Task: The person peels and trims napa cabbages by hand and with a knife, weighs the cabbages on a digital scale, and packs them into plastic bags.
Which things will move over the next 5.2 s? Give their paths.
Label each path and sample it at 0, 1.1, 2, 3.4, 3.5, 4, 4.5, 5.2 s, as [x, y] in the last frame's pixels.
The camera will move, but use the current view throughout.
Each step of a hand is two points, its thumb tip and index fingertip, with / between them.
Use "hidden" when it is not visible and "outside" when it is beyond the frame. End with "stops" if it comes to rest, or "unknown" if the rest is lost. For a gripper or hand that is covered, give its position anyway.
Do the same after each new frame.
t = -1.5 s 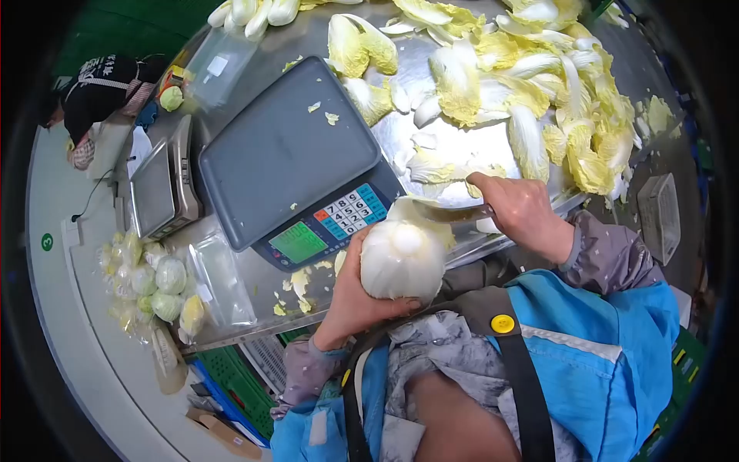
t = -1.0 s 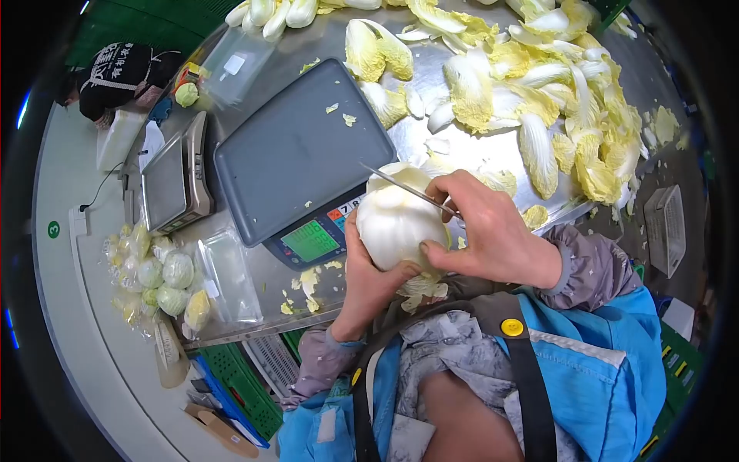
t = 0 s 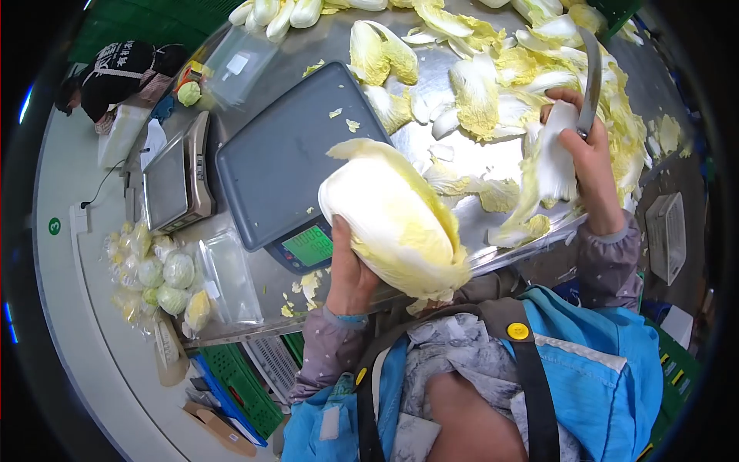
napa cabbage: [395, 222] [376, 172] [331, 138] [306, 149] [305, 149] [308, 160] [327, 139] [322, 157]
knife with wooden handle: [589, 104] [486, 145] [435, 154] [428, 223] stops
cabbage leaf: [545, 171] [471, 97] hidden hidden hidden hidden hidden hidden
clear plastic bag: hidden hidden [233, 276] [227, 274] [228, 274] [192, 211] [261, 126] [264, 125]
left hand: [334, 213]/[362, 191] [303, 160]/[331, 136] [242, 289]/[232, 284] [235, 289]/[231, 286] [226, 288]/[222, 285] [162, 218]/[157, 210] [352, 160]/[354, 133] [292, 202]/[255, 188]
right hand: [558, 130]/[546, 98] [472, 200]/[453, 130] [414, 159]/[415, 140] [327, 184]/[283, 140] [324, 181]/[283, 144] [319, 225]/[321, 123] [373, 202]/[350, 162] [328, 173]/[329, 125]

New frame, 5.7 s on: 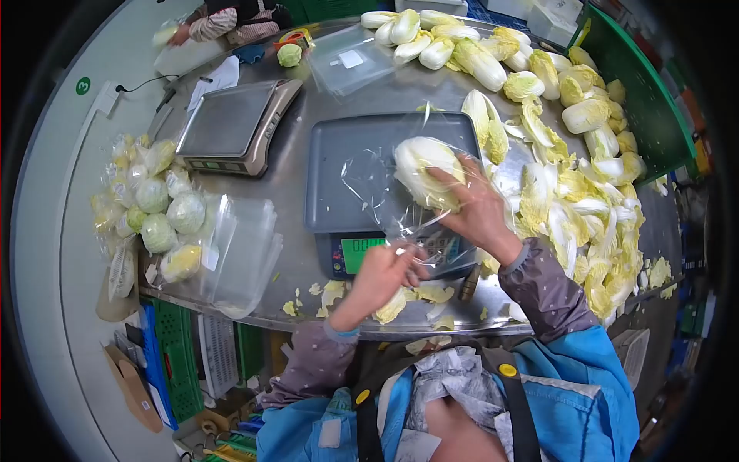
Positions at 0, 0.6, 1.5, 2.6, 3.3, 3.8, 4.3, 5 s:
napa cabbage: [430, 172] [400, 137] [411, 161] [411, 161] [406, 172] [351, 179] [136, 172] hidden
clear plastic bag: [402, 196] [391, 183] [398, 198] [400, 196] [396, 172] [353, 175] [137, 171] hidden
left hand: [411, 243]/[420, 256] [401, 276]/[407, 284] [387, 282]/[406, 287] [340, 272]/[319, 235] [373, 183]/[365, 205] [325, 162]/[349, 158] [134, 168]/[118, 168] [317, 115]/[309, 112]
right hand: [440, 208]/[433, 166] [409, 173]/[415, 129] [406, 306]/[407, 290] [533, 285]/[527, 256] [447, 167]/[455, 171] [382, 179]/[382, 163] [472, 203]/[464, 199] [579, 124]/[579, 132]

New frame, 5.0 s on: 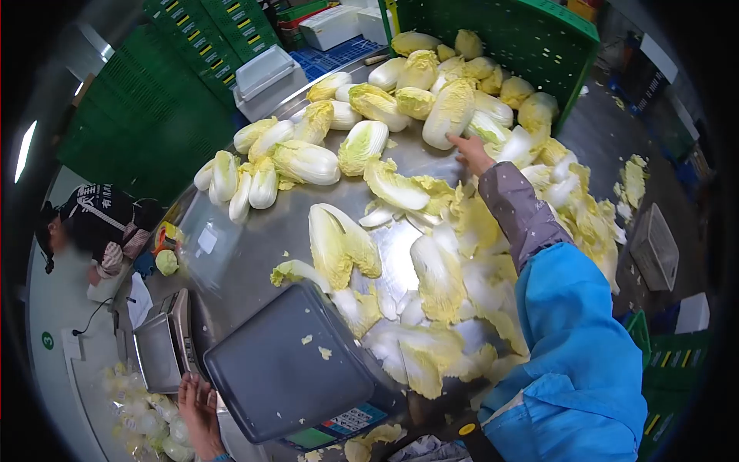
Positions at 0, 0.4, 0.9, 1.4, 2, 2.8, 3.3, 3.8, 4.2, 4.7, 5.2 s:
napa cabbage: [448, 113] [440, 119] [410, 326] [343, 422] [301, 413] [304, 387] [302, 385] [321, 441] [312, 415] [302, 423] [258, 405]
clear plastic bag: hidden hidden hidden hidden outside [237, 447] [160, 454] outside outside outside outside
left hand: [188, 383]/[185, 374] [216, 377]/[211, 369] [339, 338]/[383, 312] [373, 457]/[301, 406] [275, 444]/[253, 417] outside/[242, 461] [168, 452]/[160, 442] [259, 413]/[261, 398] [322, 430]/[319, 418] [307, 438]/[297, 433] outside
right hand: [445, 136]/[455, 138] [441, 124]/[433, 130] [393, 290]/[371, 254] [396, 426]/[364, 375] [312, 433]/[293, 373] [343, 393]/[340, 356] [318, 410]/[313, 361] outside/[328, 410] [343, 432]/[327, 385] [321, 426]/[316, 383] [286, 406]/[269, 368]

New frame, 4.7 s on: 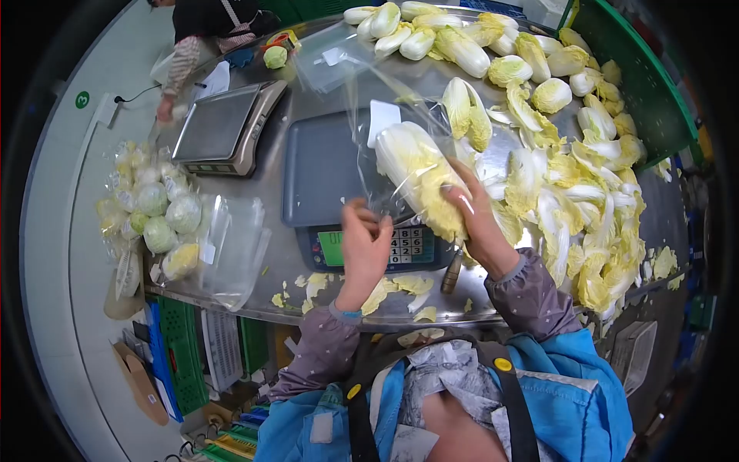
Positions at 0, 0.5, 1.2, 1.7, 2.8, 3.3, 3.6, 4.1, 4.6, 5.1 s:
napa cabbage: [423, 178] [372, 152] [371, 161] [371, 161] [377, 174] [225, 185] [154, 163] hidden hidden hidden
napa cabbage: [552, 95] [552, 95] [552, 95] [552, 95] [552, 95] [552, 95] [552, 95] [551, 96] [533, 101] [446, 187]
clear plastic bag: [398, 150] [336, 195] [346, 195] [361, 195] [368, 162] [225, 179] [156, 160] hidden hidden hidden
left hand: [385, 219]/[381, 207] [400, 281]/[405, 302] [361, 270]/[385, 268] [347, 285]/[359, 273] [345, 186]/[350, 175] [202, 182]/[215, 175] [133, 159]/[134, 158] [280, 110]/[264, 110] [456, 124]/[431, 104] [461, 235]/[429, 171]
right hand: [439, 189]/[443, 160] [386, 177]/[397, 134] [380, 279]/[379, 267] [523, 328]/[518, 323] [385, 170]/[400, 166] [375, 154]/[374, 126] [529, 127]/[529, 124] [542, 89]/[562, 108] [556, 138]/[542, 98] [465, 239]/[478, 161]

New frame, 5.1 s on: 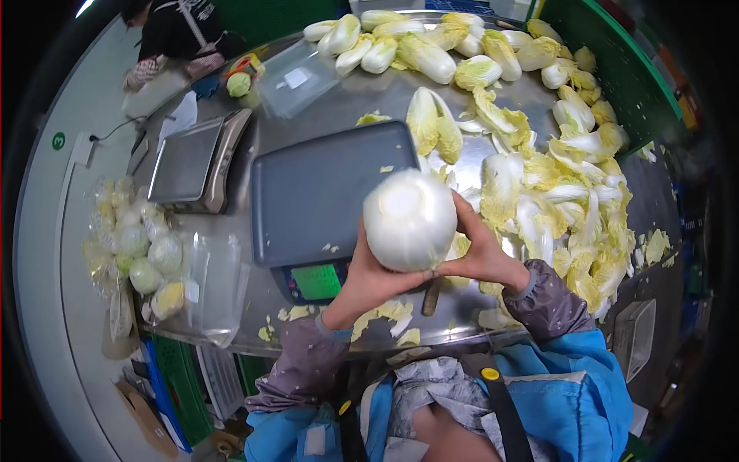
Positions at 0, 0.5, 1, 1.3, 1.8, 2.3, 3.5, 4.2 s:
napa cabbage: [409, 221] [351, 206] [356, 206] [356, 206] [356, 203] [372, 260] [436, 258] [413, 274]
left hand: [427, 272]/[389, 205] [279, 242]/[283, 228] [228, 303]/[218, 295] [228, 302]/[217, 293] [240, 269]/[240, 251] [379, 281]/[347, 225] [447, 262]/[418, 225] [379, 256]/[409, 243]
right hand: [432, 273]/[441, 189] [366, 225]/[379, 172] [421, 194]/[430, 166] [414, 203]/[421, 170] [367, 241]/[382, 185] [406, 283]/[398, 227] [474, 283]/[472, 224] [522, 202]/[524, 168]

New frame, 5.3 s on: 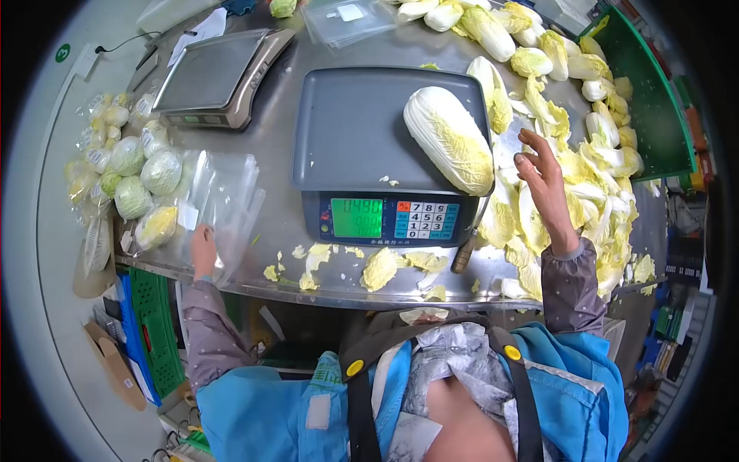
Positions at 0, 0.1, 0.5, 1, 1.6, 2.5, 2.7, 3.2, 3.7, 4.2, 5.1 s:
napa cabbage: [449, 140] [449, 140] [462, 141] [480, 173] [486, 132] [433, 132] [420, 111] [412, 138] [412, 138] [412, 138] [330, 129]
clear plastic bag: [219, 210] [206, 212] [219, 74] [428, 108] [465, 106] [416, 149] [406, 140] [411, 175] [411, 182] [414, 170] [333, 121]
left hand: [203, 230]/[200, 224] [175, 213]/[174, 208] [244, 88]/[237, 62] [456, 125]/[461, 108] [504, 178]/[524, 162] [433, 207]/[436, 230] [451, 230]/[448, 244] [393, 259]/[413, 262] [380, 282]/[396, 270] [375, 250]/[394, 228] [293, 121]/[320, 114]
right hand: [517, 157]/[522, 133] [503, 162]/[512, 132] [478, 167]/[485, 122] [481, 211]/[503, 155] [490, 180]/[511, 134] [446, 142]/[454, 118] [432, 123]/[446, 101] [423, 256]/[423, 232] [526, 314]/[523, 308] [487, 218]/[484, 218] [370, 137]/[372, 94]

